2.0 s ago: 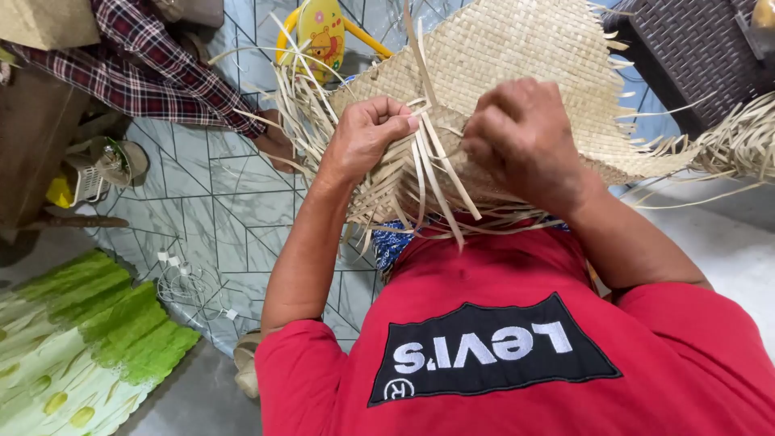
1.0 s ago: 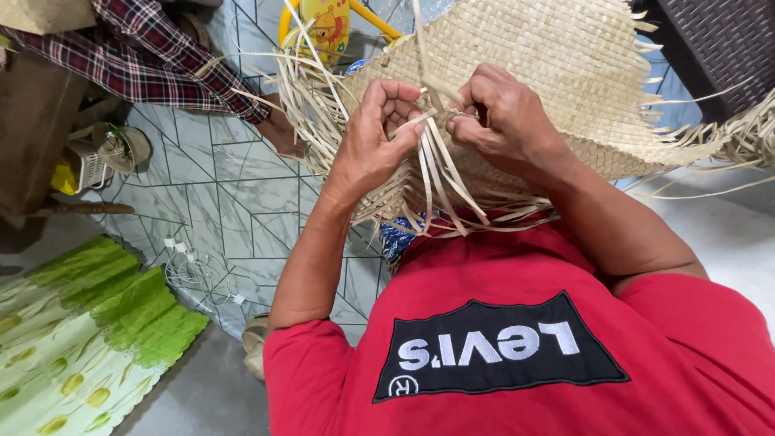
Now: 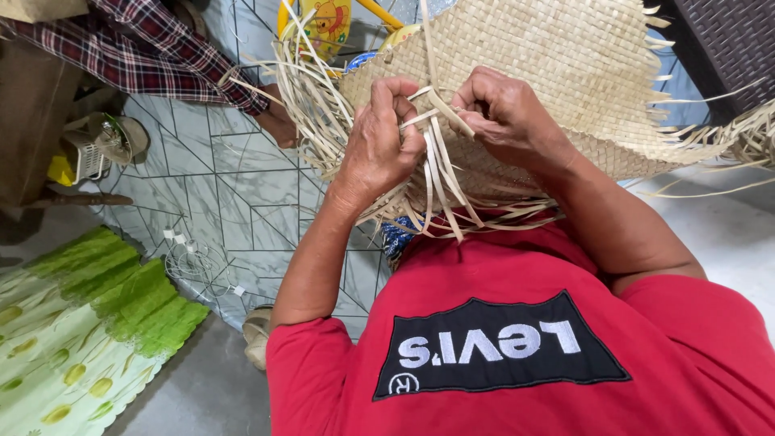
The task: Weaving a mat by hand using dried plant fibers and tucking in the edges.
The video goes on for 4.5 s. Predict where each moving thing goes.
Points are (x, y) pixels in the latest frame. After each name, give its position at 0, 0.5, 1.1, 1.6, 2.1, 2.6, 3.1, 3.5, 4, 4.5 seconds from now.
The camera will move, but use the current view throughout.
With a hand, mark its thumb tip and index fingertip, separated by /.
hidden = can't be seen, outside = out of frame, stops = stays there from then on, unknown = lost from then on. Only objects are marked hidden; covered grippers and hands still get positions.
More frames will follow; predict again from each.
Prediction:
left hand: (406, 130)/(407, 87) (437, 113)/(432, 117) (432, 112)/(428, 110) (428, 108)/(426, 110) (426, 104)/(422, 109) (420, 101)/(427, 100) (434, 108)/(433, 97) (434, 107)/(440, 92) (427, 99)/(419, 74) (418, 96)/(419, 78)
right hand: (448, 120)/(461, 120) (440, 114)/(461, 117) (450, 103)/(454, 108) (451, 104)/(457, 107) (439, 97)/(443, 101) (437, 90)/(443, 95) (442, 90)/(437, 103) (446, 88)/(443, 101) (439, 94)/(443, 104) (449, 106)/(426, 92)

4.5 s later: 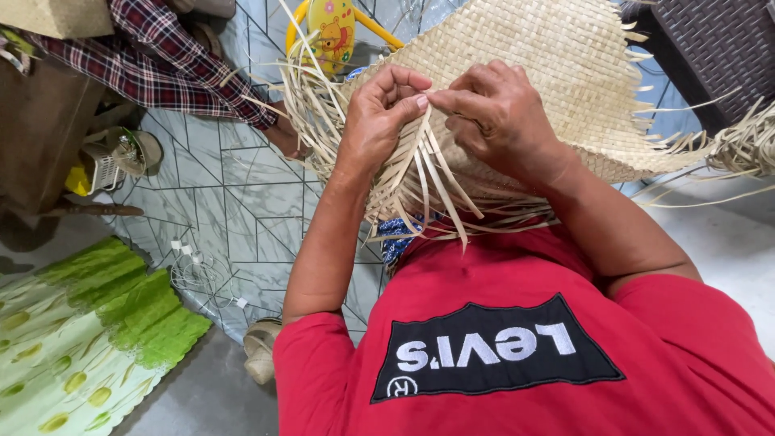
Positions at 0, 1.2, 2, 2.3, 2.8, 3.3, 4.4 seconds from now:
woven straw mat with loose fiber ends: (530, 85) (472, 93) (463, 17) outside (426, 39) (434, 47) (451, 61)
left hand: (424, 105)/(426, 87) (397, 88)/(404, 82) outside (225, 28)/outside (545, 176)/(545, 170) (558, 207)/(567, 201) outside/(292, 4)
right hand: (453, 114)/(431, 101) (478, 88)/(493, 55) (600, 12)/outside outside outside (588, 32)/(583, 8) outside

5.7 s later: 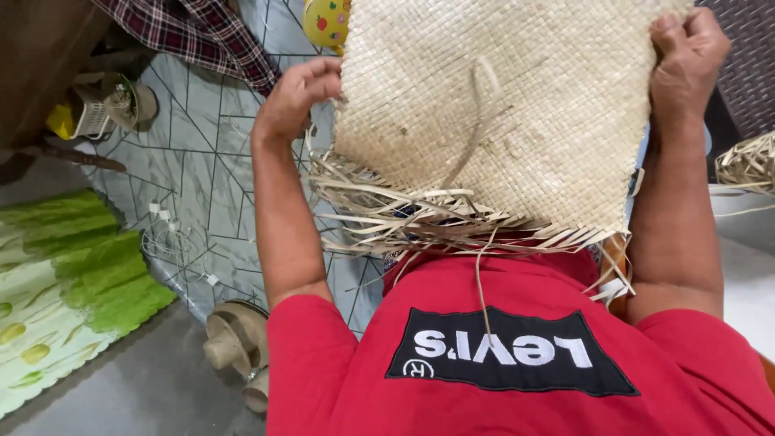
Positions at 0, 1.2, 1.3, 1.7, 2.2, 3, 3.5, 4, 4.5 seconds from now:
woven straw mat with loose fiber ends: (490, 97) (497, 57) (495, 56) (494, 48) (526, 41) (513, 28) (520, 22) (521, 25) (524, 31)
left hand: (340, 88)/(353, 71) (347, 114)/(347, 64) (346, 112)/(346, 59) (340, 71)/(343, 60) (334, 73)/(312, 39) (341, 90)/(344, 75) (342, 74)/(356, 85) (353, 79)/(357, 54) (350, 52)/(366, 54)
right hand: (666, 23)/(661, 31) (653, 66)/(663, 39) (653, 65)/(666, 36) (653, 62)/(668, 30) (653, 66)/(672, 31) (661, 59)/(675, 37) (661, 60)/(676, 38) (663, 63)/(680, 44) (654, 71)/(673, 45)

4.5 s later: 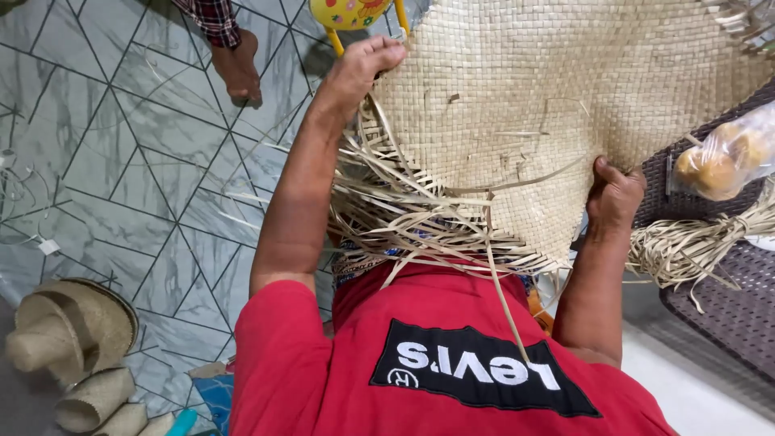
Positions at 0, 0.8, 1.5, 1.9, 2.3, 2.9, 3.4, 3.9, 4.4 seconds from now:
woven straw mat with loose fiber ends: (539, 97) (545, 79) (545, 73) (550, 76) (555, 69) (553, 62) (541, 95) (500, 103) (494, 106)
left hand: (400, 50)/(408, 58) (423, 15)/outside outside outside outside outside (487, 138)/(487, 84) (466, 223)/(469, 183) outside
right hand: (603, 163)/(618, 149) (604, 162)/(614, 147) (618, 161)/(629, 154) (614, 163)/(625, 154) (612, 162)/(622, 153) (606, 161)/(612, 160) (582, 160)/(597, 150) (588, 142)/(596, 131) (601, 153)/(606, 142)

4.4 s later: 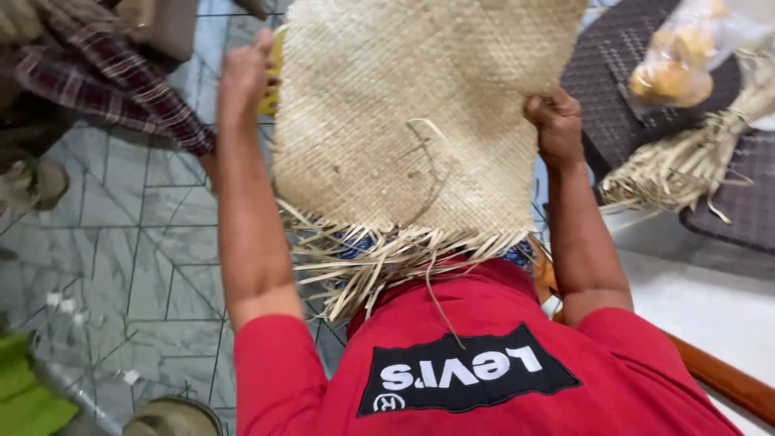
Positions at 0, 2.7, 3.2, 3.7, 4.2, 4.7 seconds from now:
woven straw mat with loose fiber ends: (412, 109) (406, 95) (370, 165) (404, 166) (400, 148) (399, 135)
left hand: (266, 33)/(274, 60) (202, 8)/outside (185, 69)/(177, 48) (272, 117)/(268, 101) (282, 188)/(250, 156) (258, 199)/(212, 171)

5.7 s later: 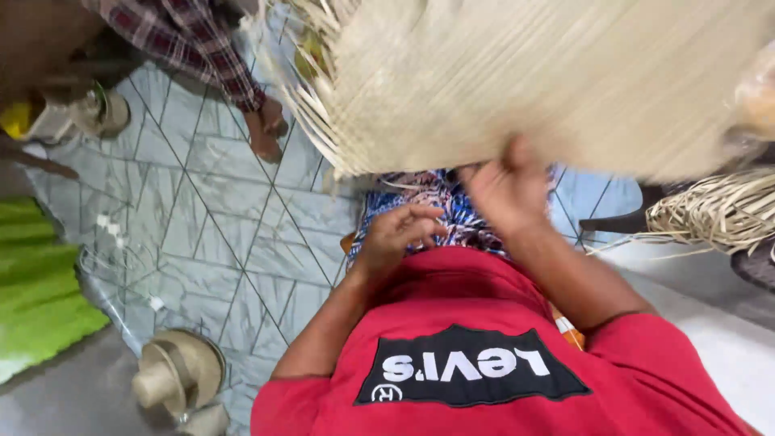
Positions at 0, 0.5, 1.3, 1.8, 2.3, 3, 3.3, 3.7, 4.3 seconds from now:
woven straw mat with loose fiber ends: (521, 79) (475, 109) (479, 123) (471, 119) (460, 114) (483, 121) (468, 130) (466, 130) (459, 132)
left hand: (430, 229)/(439, 215) (434, 231)/(441, 225) (360, 259)/(364, 243) (348, 225)/(340, 217) (371, 224)/(350, 204) (435, 229)/(438, 206) (421, 245)/(425, 224) (422, 250)/(425, 235) (443, 260)/(441, 258)
right hand: (529, 140)/(518, 122) (476, 183)/(471, 190) (485, 181)/(473, 195) (486, 184)/(474, 199) (489, 178)/(477, 194) (557, 217)/(555, 225) (534, 279)/(519, 271) (500, 206)/(488, 196) (439, 3)/outside

